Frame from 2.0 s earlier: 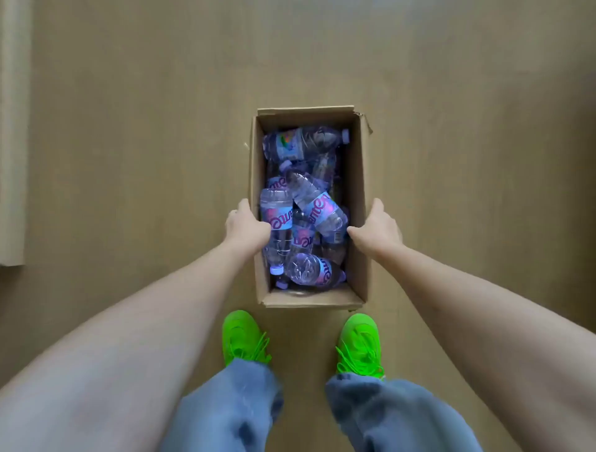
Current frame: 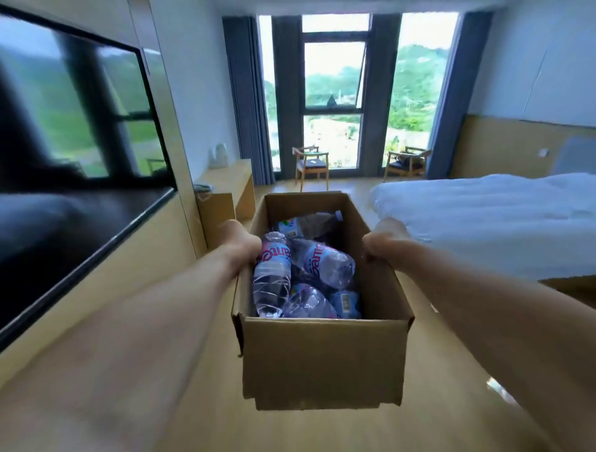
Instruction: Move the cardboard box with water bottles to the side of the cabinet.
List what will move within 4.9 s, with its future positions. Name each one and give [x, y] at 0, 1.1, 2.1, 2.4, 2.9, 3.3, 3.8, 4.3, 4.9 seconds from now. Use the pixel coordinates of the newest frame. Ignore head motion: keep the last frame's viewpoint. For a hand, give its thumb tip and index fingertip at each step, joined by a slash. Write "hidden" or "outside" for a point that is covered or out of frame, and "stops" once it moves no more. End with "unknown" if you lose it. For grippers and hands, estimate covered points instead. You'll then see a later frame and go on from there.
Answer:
open cardboard box: [321, 298] [293, 189] [288, 161] [286, 157] [288, 154] [286, 157] [277, 176] [271, 198] [272, 209]
left hand: [255, 252]/[248, 246] [262, 169]/[261, 168] [268, 147]/[267, 147] [271, 145]/[271, 144] [275, 145]/[274, 144] [272, 153]/[271, 152] [265, 176]/[263, 177] [266, 203]/[264, 205] [276, 213]/[275, 213]
right hand: [368, 256]/[373, 248] [311, 173]/[315, 168] [299, 151]/[301, 148] [298, 150]/[299, 148] [297, 148]/[298, 146] [294, 153]/[294, 152] [284, 173]/[284, 173] [275, 196]/[275, 195] [276, 207]/[276, 208]

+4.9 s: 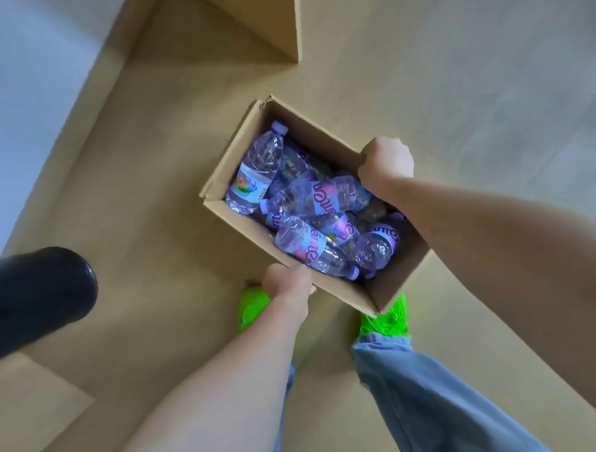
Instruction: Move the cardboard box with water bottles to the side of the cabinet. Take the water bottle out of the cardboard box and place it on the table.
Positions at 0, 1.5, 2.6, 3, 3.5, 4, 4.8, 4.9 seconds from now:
left hand: [305, 276]/[301, 270] [329, 270]/[334, 246] unknown
right hand: [372, 169]/[368, 168] [366, 237]/[394, 231] unknown

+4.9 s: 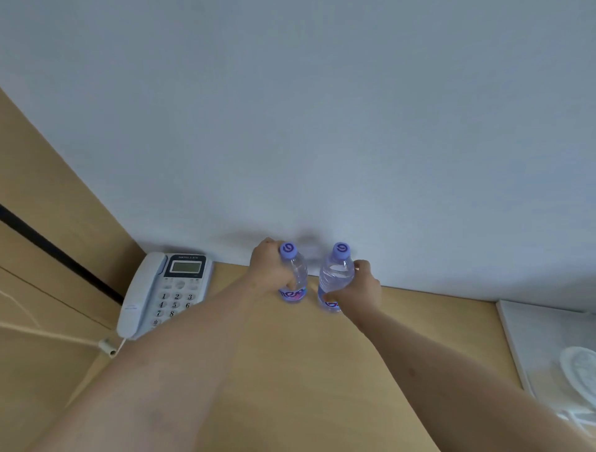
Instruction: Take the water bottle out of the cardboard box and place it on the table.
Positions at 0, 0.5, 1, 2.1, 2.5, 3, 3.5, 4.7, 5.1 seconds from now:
water bottle with purple cap: [292, 274] [296, 265] [292, 259] stops
water bottle with purple cap: [335, 277] [328, 268] [326, 261] stops
left hand: [287, 279]/[289, 264] [296, 273]/[289, 245] [290, 281]/[277, 242] outside outside outside outside outside outside
right hand: [325, 295]/[346, 275] [316, 290]/[340, 267] [313, 291]/[354, 249] outside outside outside outside outside outside

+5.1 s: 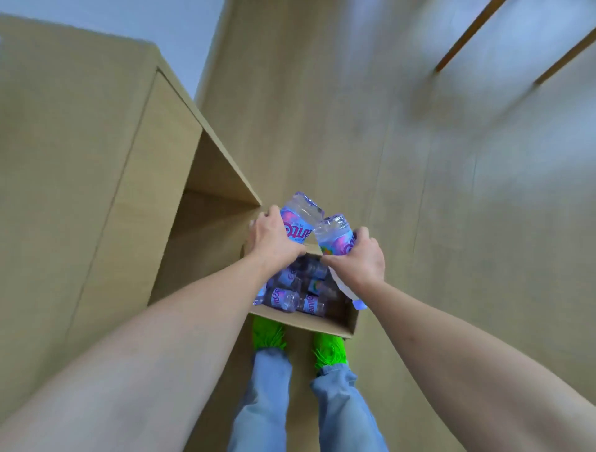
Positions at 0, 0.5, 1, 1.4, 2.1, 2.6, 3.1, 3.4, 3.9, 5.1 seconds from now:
water bottle with purple cap: [295, 224] outside hidden hidden hidden outside outside outside hidden hidden
water bottle with purple cap: [342, 256] [240, 150] hidden hidden outside outside outside outside outside outside
left hand: [305, 249]/[280, 222] [39, 142]/outside unknown
right hand: [322, 257]/[348, 244] [172, 151]/[239, 89] unknown

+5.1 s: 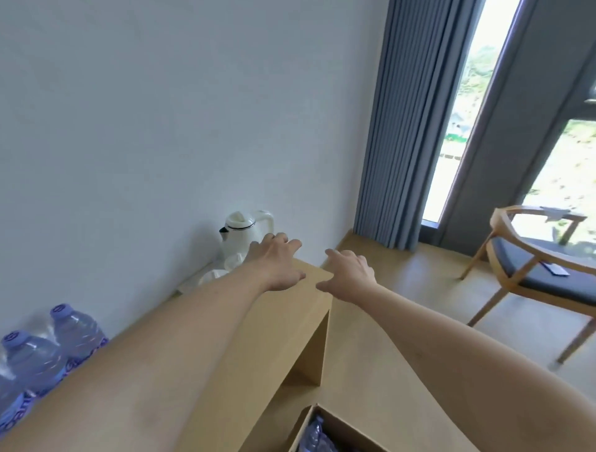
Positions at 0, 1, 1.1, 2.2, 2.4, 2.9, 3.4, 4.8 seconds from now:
water bottle with purple cap: [312, 436] [312, 436] [312, 436] [313, 438] [315, 438] [334, 440] [368, 368] outside
water bottle with purple cap: hidden [363, 432] [363, 432] outside outside outside [406, 380] [139, 310]
left hand: [306, 270]/[299, 242] [396, 365]/[388, 344] [386, 380]/[379, 361] outside/[308, 430] outside/[309, 434] outside/[329, 429] [384, 382]/[360, 356] [37, 358]/outside
right hand: [315, 283]/[326, 252] [408, 387]/[418, 364] [397, 404]/[410, 386] outside outside outside [404, 373]/[397, 383] [100, 346]/[125, 319]

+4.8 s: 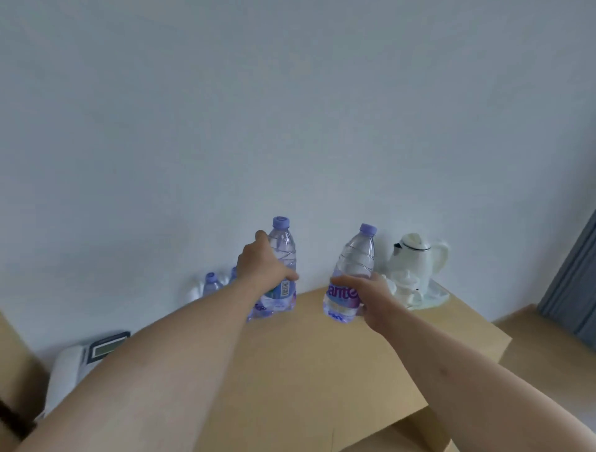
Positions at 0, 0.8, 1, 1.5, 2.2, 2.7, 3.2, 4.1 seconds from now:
water bottle with purple cap: [279, 266] [218, 306] [218, 311] [217, 307] [216, 312] [216, 312] hidden hidden
water bottle with purple cap: [351, 274] [253, 307] [247, 311] [244, 311] [246, 313] [246, 313] [246, 313] hidden
left hand: [300, 275]/[269, 249] [234, 318]/[208, 304] [231, 322]/[208, 310] [233, 321]/[209, 308] [241, 280]/[221, 258] [374, 292]/[359, 259] [589, 381]/[557, 333] outside
right hand: [331, 285]/[340, 276] [247, 326]/[251, 310] [241, 327]/[247, 312] [234, 326]/[242, 315] [256, 306]/[274, 278] [369, 323]/[399, 282] [563, 417]/outside outside

